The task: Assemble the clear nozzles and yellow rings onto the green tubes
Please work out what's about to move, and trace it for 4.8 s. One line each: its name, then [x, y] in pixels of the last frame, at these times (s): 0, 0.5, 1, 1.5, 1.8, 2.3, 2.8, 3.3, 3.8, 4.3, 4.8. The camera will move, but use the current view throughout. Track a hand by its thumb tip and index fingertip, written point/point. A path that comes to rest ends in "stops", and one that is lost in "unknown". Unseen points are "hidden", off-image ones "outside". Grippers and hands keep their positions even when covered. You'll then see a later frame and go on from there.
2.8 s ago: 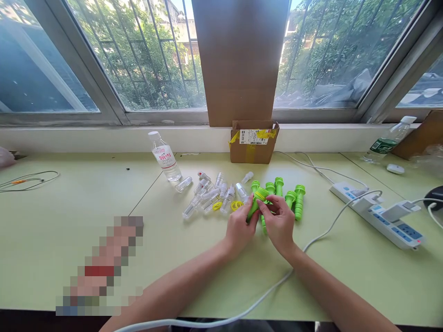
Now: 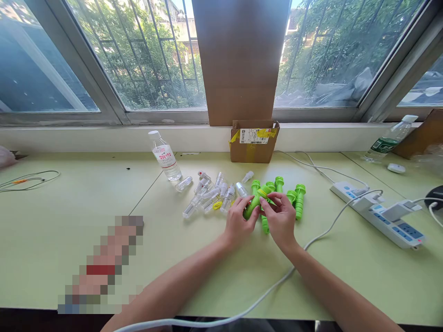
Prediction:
green ribbed tube: [254, 204] [254, 203] [253, 204] [253, 205] [253, 204] [246, 196] [239, 196] [240, 196] [245, 197] [238, 197] [235, 209]
yellow ring: [262, 194] [262, 194] [262, 195] [259, 195] [258, 194] [247, 189] [240, 190] [242, 190] [250, 192] [244, 194] [241, 207]
translucent white nozzle with red dot: hidden hidden hidden hidden hidden hidden [248, 199] [247, 199] [265, 194] [271, 196] [258, 205]
left hand: [257, 208]/[256, 198] [257, 208]/[257, 202] [257, 209]/[256, 200] [256, 210]/[255, 203] [257, 208]/[250, 203] [246, 200]/[247, 199] [244, 200]/[240, 201] [245, 200]/[240, 201] [246, 202]/[244, 198] [236, 201]/[237, 196] [232, 212]/[233, 206]
right hand: [262, 199]/[268, 198] [261, 200]/[266, 197] [260, 200]/[264, 195] [259, 201]/[258, 193] [258, 202]/[260, 188] [263, 202]/[264, 186] [251, 211]/[244, 204] [246, 216]/[242, 205] [274, 197]/[267, 194] [287, 194]/[278, 196] [268, 200]/[264, 199]

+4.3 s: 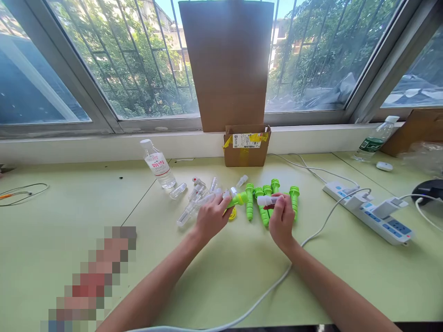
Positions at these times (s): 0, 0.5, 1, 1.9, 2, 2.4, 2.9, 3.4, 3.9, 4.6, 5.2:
green ribbed tube: [233, 202] [230, 215] [232, 216] [226, 213] [223, 210] [223, 211] [223, 210] [226, 211] [230, 215] stops
yellow ring: [239, 199] [236, 213] [236, 215] [230, 210] [225, 207] [225, 208] [226, 206] [230, 207] [236, 212] stops
translucent white nozzle with red dot: [265, 200] [253, 209] [251, 212] [239, 197] [233, 193] [234, 194] [235, 195] [242, 195] [250, 203] [248, 208] [253, 214]
clear plastic cap: [234, 193] [234, 193] [234, 193] [234, 193] [234, 193] [234, 193] [237, 204] [258, 203] [273, 194] [248, 208] [252, 215]
left hand: [231, 206]/[232, 202] [227, 218]/[228, 212] [228, 220]/[229, 213] [230, 218]/[227, 217] [226, 215]/[223, 215] [227, 216]/[224, 215] [227, 216]/[224, 213] [229, 217]/[226, 212] [231, 219]/[230, 215] [230, 220]/[229, 212] [230, 220]/[231, 211]
right hand: [281, 198]/[272, 200] [262, 204]/[258, 204] [252, 212]/[250, 209] [256, 207]/[253, 200] [244, 211]/[242, 201] [238, 218]/[234, 205] [242, 215]/[236, 204] [255, 206]/[263, 185] [275, 193]/[289, 183] [254, 210]/[255, 199] [261, 205]/[263, 219]

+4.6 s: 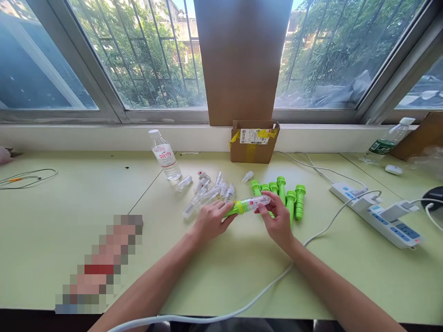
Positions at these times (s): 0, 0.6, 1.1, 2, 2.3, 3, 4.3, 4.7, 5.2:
yellow ring: [239, 207] [241, 209] [240, 208] [241, 210] [240, 210] [239, 212] [240, 212] [234, 218] [238, 217]
translucent white nozzle with red dot: [253, 203] [258, 209] [257, 208] [257, 210] [256, 210] [255, 211] [255, 214] [249, 217] [252, 218]
clear plastic cap: [258, 202] [261, 209] [259, 208] [260, 211] [259, 211] [258, 211] [258, 214] [251, 218] [254, 218]
left hand: [235, 214]/[233, 206] [235, 213]/[235, 205] [233, 214]/[234, 206] [234, 216]/[235, 206] [234, 215]/[235, 207] [233, 216]/[235, 207] [232, 215]/[233, 207] [224, 220]/[222, 221] [224, 215]/[223, 217]
right hand: [260, 205]/[261, 194] [268, 200]/[268, 214] [264, 200]/[268, 216] [261, 203]/[263, 212] [266, 207]/[260, 204] [261, 204]/[267, 216] [259, 211]/[256, 210] [256, 221]/[250, 215] [253, 209]/[255, 218]

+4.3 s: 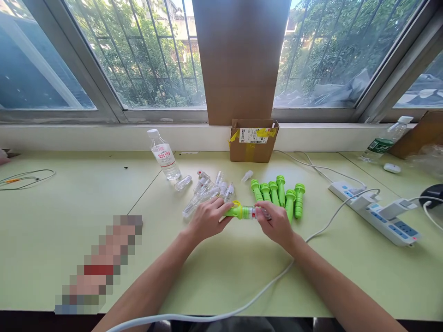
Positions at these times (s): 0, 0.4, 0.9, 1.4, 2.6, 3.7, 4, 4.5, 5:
green ribbed tube: [233, 212] [228, 217] [230, 217] [226, 217] [227, 215] [226, 218] [226, 217] [227, 215] [226, 221]
yellow ring: [239, 212] [234, 217] [238, 217] [234, 216] [234, 216] [233, 219] [235, 219] [236, 215] [233, 222]
translucent white nozzle with red dot: [255, 213] [249, 217] [252, 218] [248, 215] [249, 216] [247, 221] [251, 222] [250, 218] [248, 225]
clear plastic cap: [258, 213] [252, 217] [254, 217] [252, 214] [252, 216] [250, 221] [253, 223] [252, 219] [251, 227]
left hand: [231, 214]/[233, 207] [224, 220]/[222, 221] [224, 214]/[223, 216] [222, 220]/[219, 223] [219, 216]/[214, 222] [219, 220]/[215, 225] [215, 217]/[216, 219] [217, 211]/[218, 214] [216, 221]/[216, 223]
right hand: [258, 210]/[255, 209] [256, 220]/[250, 214] [252, 208]/[255, 218] [252, 215]/[244, 210] [253, 217]/[245, 210] [249, 223]/[242, 214] [248, 229]/[245, 216] [248, 223]/[243, 210] [245, 232]/[244, 218]

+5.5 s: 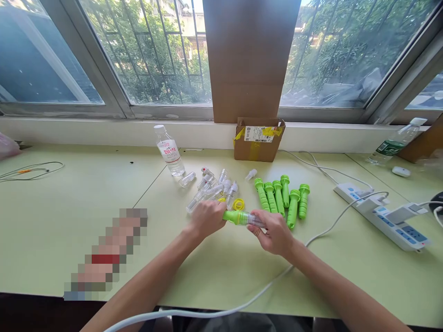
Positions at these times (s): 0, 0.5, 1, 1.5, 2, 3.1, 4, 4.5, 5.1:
green ribbed tube: [230, 216] [229, 217] [229, 211] [244, 218] [242, 225] [241, 218] [275, 201] [321, 195] [310, 205]
yellow ring: [238, 218] [236, 218] [235, 213] [247, 212] [253, 223] [249, 220] [280, 184] [322, 183] [307, 193]
translucent white nozzle with red dot: [254, 220] [252, 221] [253, 215] [256, 197] [267, 219] [261, 223] [286, 166] [323, 174] [305, 184]
clear plastic cap: [257, 221] [255, 222] [257, 215] [257, 196] [271, 218] [263, 223] [286, 163] [323, 173] [305, 183]
left hand: [220, 214]/[221, 216] [218, 214]/[218, 216] [221, 205]/[220, 211] [250, 228]/[249, 220] [250, 236]/[238, 235] [232, 207]/[223, 217] [250, 225]/[255, 214] [242, 217]/[245, 207] [236, 213]/[238, 216]
right hand: [250, 226]/[249, 219] [246, 226]/[257, 231] [246, 221]/[251, 215] [245, 219]/[243, 216] [265, 209]/[264, 204] [255, 209]/[265, 223] [272, 194]/[267, 193] [315, 189]/[321, 196] [304, 196]/[309, 203]

